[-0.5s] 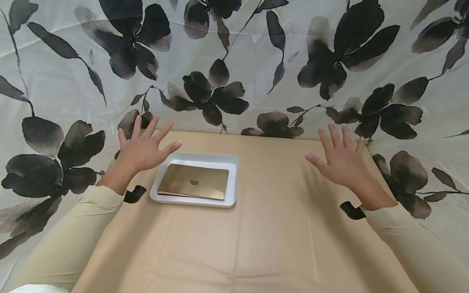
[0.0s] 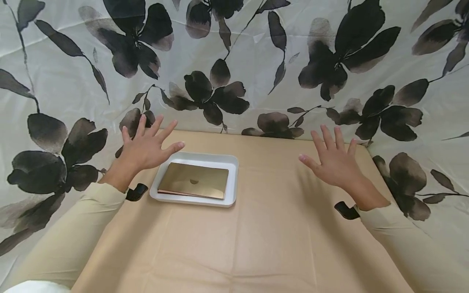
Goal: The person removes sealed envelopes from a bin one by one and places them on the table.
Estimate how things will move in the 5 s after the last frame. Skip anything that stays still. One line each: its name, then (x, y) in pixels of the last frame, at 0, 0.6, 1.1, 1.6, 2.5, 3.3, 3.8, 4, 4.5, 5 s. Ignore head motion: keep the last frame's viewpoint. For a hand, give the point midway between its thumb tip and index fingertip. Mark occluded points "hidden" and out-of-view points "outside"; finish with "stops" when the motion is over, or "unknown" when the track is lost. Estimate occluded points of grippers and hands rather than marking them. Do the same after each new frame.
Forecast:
left hand: (177, 131) (176, 138) (174, 143) unknown

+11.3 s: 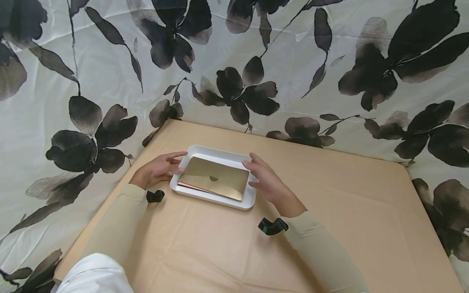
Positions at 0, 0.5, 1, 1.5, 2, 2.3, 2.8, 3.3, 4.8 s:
gold envelope: (214, 178) (213, 177) (212, 177) (212, 176) (211, 175) (210, 173) (210, 174) (214, 173) (246, 168)
right hand: (246, 157) (238, 169) (241, 170) (243, 168) (240, 168) (235, 168) (230, 171) (235, 170) (270, 164)

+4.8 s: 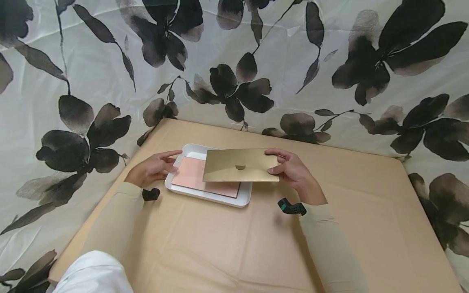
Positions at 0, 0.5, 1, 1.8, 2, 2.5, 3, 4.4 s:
gold envelope: (240, 166) (256, 165) (267, 164) (285, 161) (289, 161) (299, 161) (307, 159) (330, 161)
right hand: (265, 162) (280, 163) (291, 161) (309, 160) (313, 160) (322, 159) (331, 159) (354, 162)

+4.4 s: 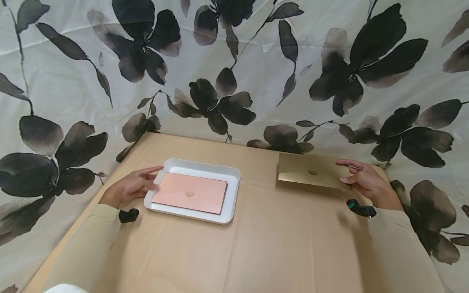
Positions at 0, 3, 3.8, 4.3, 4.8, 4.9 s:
gold envelope: (313, 171) (338, 177) stops
right hand: (336, 171) (362, 174) (365, 171) (367, 172) stops

